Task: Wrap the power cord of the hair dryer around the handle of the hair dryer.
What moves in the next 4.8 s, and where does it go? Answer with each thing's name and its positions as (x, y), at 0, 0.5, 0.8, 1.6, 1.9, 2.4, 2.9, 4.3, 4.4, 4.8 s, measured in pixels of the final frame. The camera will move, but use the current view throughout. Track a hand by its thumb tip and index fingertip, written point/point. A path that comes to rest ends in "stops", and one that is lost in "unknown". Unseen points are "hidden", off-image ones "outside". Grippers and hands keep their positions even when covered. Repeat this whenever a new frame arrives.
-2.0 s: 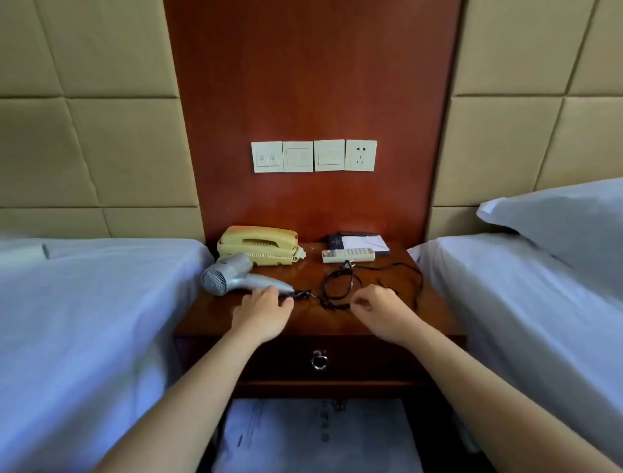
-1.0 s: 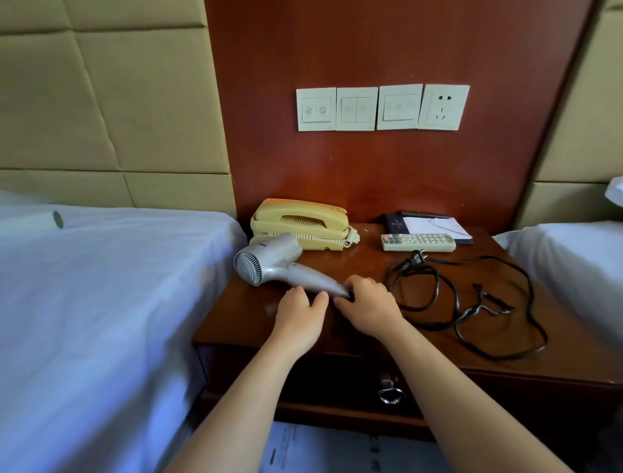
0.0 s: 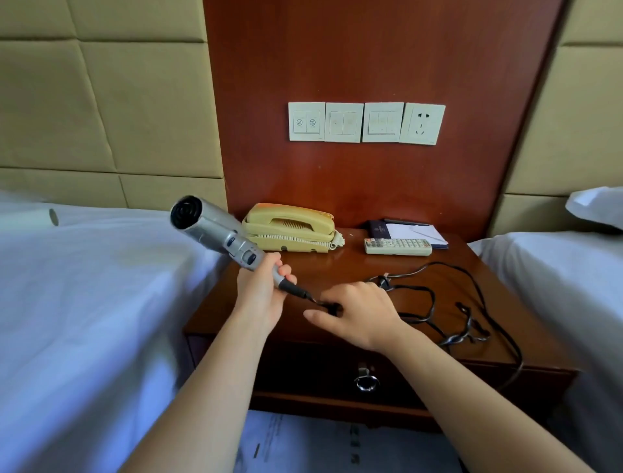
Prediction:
silver hair dryer: (224, 237) (257, 216) (258, 206) (328, 226) (355, 242) (364, 277) (392, 302) (390, 291) (389, 290) (369, 283)
black power cord: (438, 312) (434, 305) (445, 292) (402, 300) (419, 294) (428, 301) (429, 304) (430, 306) (429, 309) (421, 277)
left hand: (281, 257)/(273, 256) (280, 273)/(272, 262) (278, 268)/(269, 253) (316, 278)/(304, 265) (350, 276)/(342, 281) (341, 294)/(336, 310) (369, 317)/(355, 333) (353, 301)/(336, 324) (356, 295)/(333, 320) (338, 285)/(322, 319)
right hand: (303, 311)/(334, 318) (329, 320)/(357, 315) (357, 292)/(392, 306) (392, 274)/(409, 279) (418, 240)/(431, 251) (423, 226)/(422, 240) (383, 231)/(393, 235) (390, 274)/(403, 221) (396, 274)/(407, 223) (414, 267)/(416, 248)

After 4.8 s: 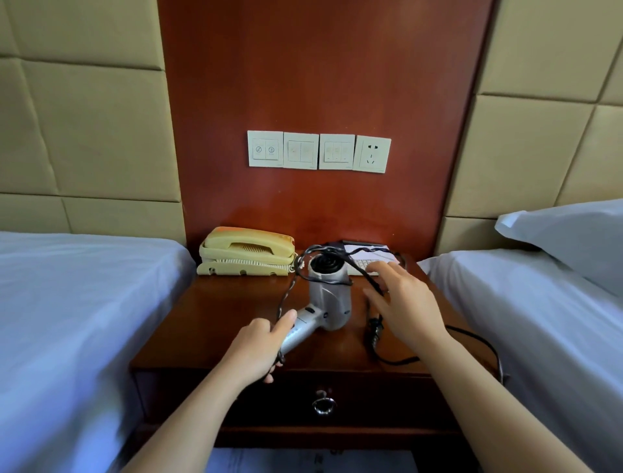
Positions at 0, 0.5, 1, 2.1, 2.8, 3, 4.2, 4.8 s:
silver hair dryer: (321, 306) (326, 311) (305, 303) (275, 284) (268, 277) (265, 278) (261, 293) (264, 276)
black power cord: (372, 297) (379, 306) (361, 301) (311, 291) (309, 279) (310, 286) (388, 249) (344, 318)
left hand: (294, 309)/(278, 344) (300, 314)/(277, 343) (281, 304)/(260, 337) (267, 299)/(241, 327) (267, 298)/(243, 317) (256, 296)/(232, 314) (214, 295)/(211, 319) (241, 284)/(239, 306)
right hand: (364, 288)/(365, 270) (374, 334)/(381, 309) (362, 319)/(348, 298) (323, 258)/(324, 262) (278, 274)/(282, 282) (297, 265)/(301, 275) (409, 201)/(420, 213) (379, 274)/(372, 259)

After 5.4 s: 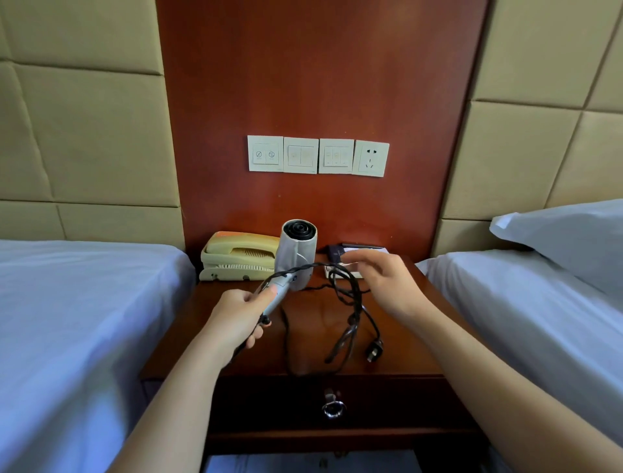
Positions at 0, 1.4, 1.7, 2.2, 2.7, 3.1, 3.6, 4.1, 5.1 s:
silver hair dryer: (288, 270) (321, 311) (346, 337) (275, 245) (255, 245) (278, 256) (282, 266) (275, 269) (296, 314)
black power cord: (346, 302) (382, 310) (407, 315) (388, 340) (376, 327) (361, 331) (359, 330) (381, 315) (410, 328)
left hand: (275, 285)/(271, 303) (275, 302)/(268, 335) (294, 322)/(283, 358) (243, 274)/(261, 297) (258, 295)/(244, 282) (291, 285)/(264, 297) (260, 284)/(246, 306) (247, 289)/(239, 312) (246, 312)/(244, 332)
right hand: (362, 263)/(340, 256) (336, 242)/(360, 254) (348, 264)/(366, 276) (328, 302)/(337, 318) (306, 278)/(307, 280) (282, 282)/(287, 286) (305, 266)/(332, 304) (363, 241)/(382, 266) (378, 262)/(379, 282)

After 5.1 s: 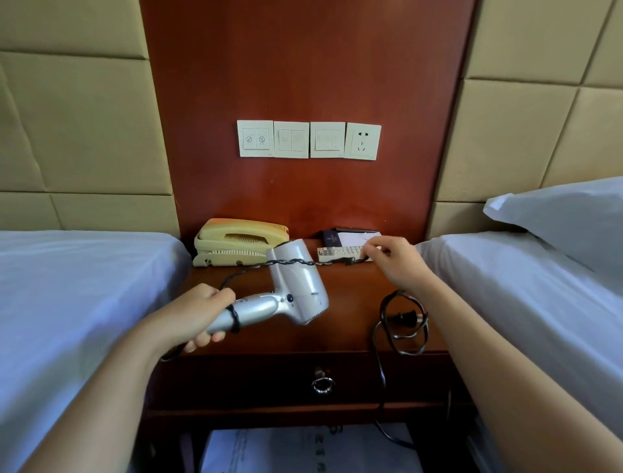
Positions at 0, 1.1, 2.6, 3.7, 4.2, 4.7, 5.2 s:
silver hair dryer: (284, 295) (232, 278) (276, 235) (311, 217) (259, 214) (344, 276) (383, 307)
black power cord: (397, 307) (386, 310) (380, 291) (405, 320) (375, 287) (379, 326) (396, 325)
left hand: (235, 294)/(234, 313) (206, 282)/(216, 285) (239, 259)/(255, 269) (281, 244)/(294, 253) (252, 239)/(260, 258) (313, 292)/(310, 302) (369, 311)/(330, 323)
right hand: (366, 243)/(367, 262) (354, 278)/(357, 292) (379, 289)/(388, 298) (375, 264)/(376, 288) (371, 283)/(406, 305) (358, 247)/(387, 266) (363, 231)/(389, 257)

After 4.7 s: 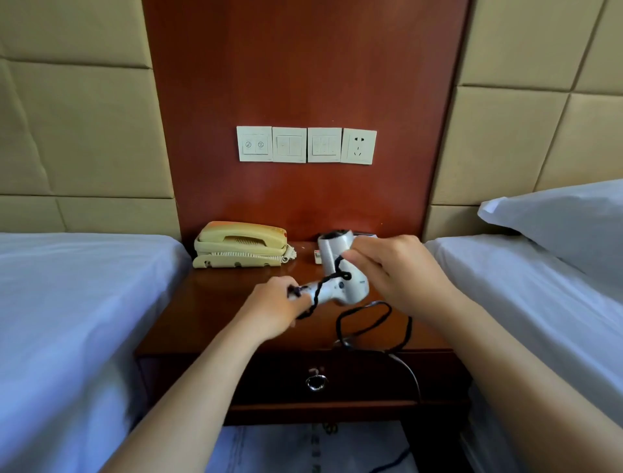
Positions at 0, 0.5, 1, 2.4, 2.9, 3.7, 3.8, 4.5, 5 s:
silver hair dryer: (336, 276) (372, 306) (371, 313) (324, 241) (347, 252) (340, 275) (346, 277) (370, 331) (391, 309)
black power cord: (365, 322) (381, 321) (422, 310) (381, 326) (392, 339) (400, 309) (404, 308) (423, 308) (340, 289)
left hand: (306, 292)/(303, 301) (358, 309)/(322, 321) (325, 300)/(302, 324) (311, 288)/(299, 272) (337, 285)/(303, 301) (312, 279)/(283, 300) (316, 281)/(287, 300) (328, 317)/(302, 333) (339, 304)/(320, 324)
right hand: (345, 248)/(373, 266) (351, 233)/(376, 257) (389, 253)/(408, 274) (326, 266)/(335, 277) (326, 264)/(341, 287) (370, 262)/(399, 283) (374, 252)/(402, 276) (391, 264)/(429, 279) (409, 303)/(411, 308)

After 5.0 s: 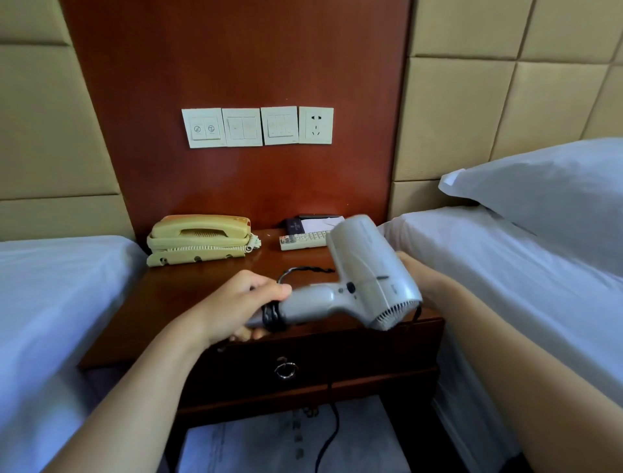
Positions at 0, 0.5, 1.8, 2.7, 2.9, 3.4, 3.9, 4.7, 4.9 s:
silver hair dryer: (350, 288) (266, 209) (310, 243) (291, 257) (297, 260) (334, 306) (347, 318) (248, 223) (224, 227)
black power cord: (302, 273) (291, 300) (307, 268) (342, 254) (346, 238) (322, 255) (291, 286) (304, 263) (277, 280)
left hand: (297, 288)/(278, 311) (231, 250)/(251, 266) (290, 271)/(269, 268) (256, 262)/(246, 280) (259, 263)/(254, 282) (284, 303)/(276, 316) (282, 318)/(288, 325) (217, 248)/(229, 269) (201, 247)/(217, 269)
right hand: (373, 280)/(374, 284) (312, 314)/(327, 329) (284, 271)/(286, 268) (342, 257)/(358, 260) (355, 233)/(367, 239) (367, 230)/(365, 232) (363, 260)/(357, 260) (314, 274)/(331, 281) (292, 287)/(309, 291)

